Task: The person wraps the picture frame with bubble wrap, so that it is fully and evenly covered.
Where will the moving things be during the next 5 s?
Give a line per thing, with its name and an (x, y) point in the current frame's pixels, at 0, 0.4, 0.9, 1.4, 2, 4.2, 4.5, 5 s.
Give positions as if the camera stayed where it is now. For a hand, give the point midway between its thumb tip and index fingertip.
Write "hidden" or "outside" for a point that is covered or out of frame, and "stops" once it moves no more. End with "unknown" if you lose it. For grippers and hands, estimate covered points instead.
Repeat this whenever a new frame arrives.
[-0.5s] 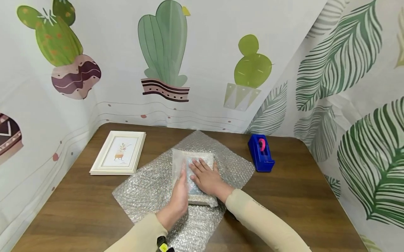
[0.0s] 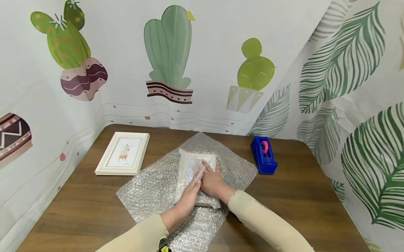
left hand: (202, 175) (205, 176) (214, 186) (218, 195) (211, 204) (203, 194) unknown
right hand: (195, 176) (199, 165) (203, 157) (198, 165) (196, 169) (218, 184) (260, 157) (273, 157)

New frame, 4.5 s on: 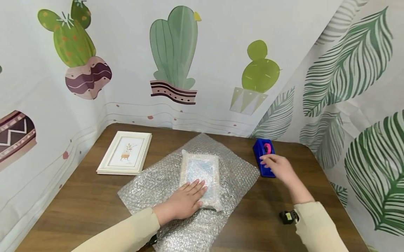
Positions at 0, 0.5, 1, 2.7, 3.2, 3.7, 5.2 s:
right hand: (263, 159) (276, 160) (273, 163) unknown

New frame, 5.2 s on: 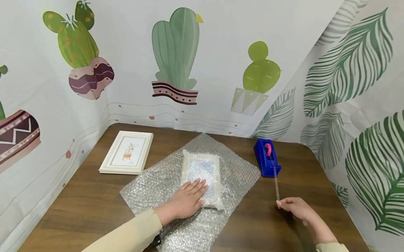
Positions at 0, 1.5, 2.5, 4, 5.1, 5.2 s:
strip of clear tape: hidden hidden (275, 192) (274, 191) (193, 178) (190, 179)

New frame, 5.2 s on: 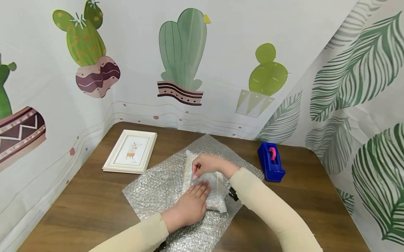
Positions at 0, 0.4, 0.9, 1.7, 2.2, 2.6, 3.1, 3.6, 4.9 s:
strip of clear tape: (193, 180) (190, 184) (190, 184) (190, 185) (198, 177) (201, 175) (200, 176) (201, 175) hidden
right hand: (195, 178) (191, 183) (191, 182) (194, 181) (208, 172) (213, 167) (212, 170) (212, 170) (223, 185)

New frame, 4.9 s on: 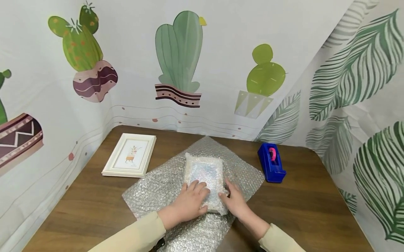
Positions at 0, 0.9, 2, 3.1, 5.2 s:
picture frame with blue and pink print: (205, 183) (203, 184) (204, 182) (242, 163) (312, 188)
clear bubble wrap sheet: (205, 183) (203, 184) (204, 182) (242, 163) (312, 188)
left hand: (209, 200) (185, 190) (186, 191) (223, 169) (301, 219)
right hand: (223, 186) (222, 190) (224, 188) (260, 167) unknown

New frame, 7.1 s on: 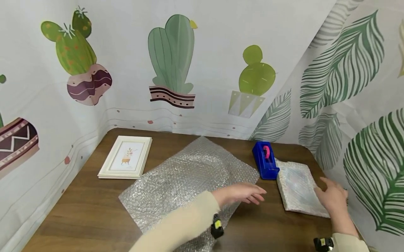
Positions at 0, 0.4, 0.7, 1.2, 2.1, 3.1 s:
left hand: (265, 194) (214, 197) (194, 198) (180, 217) (140, 149) (98, 155)
right hand: (318, 180) (256, 181) (237, 187) (223, 204) (204, 154) (153, 160)

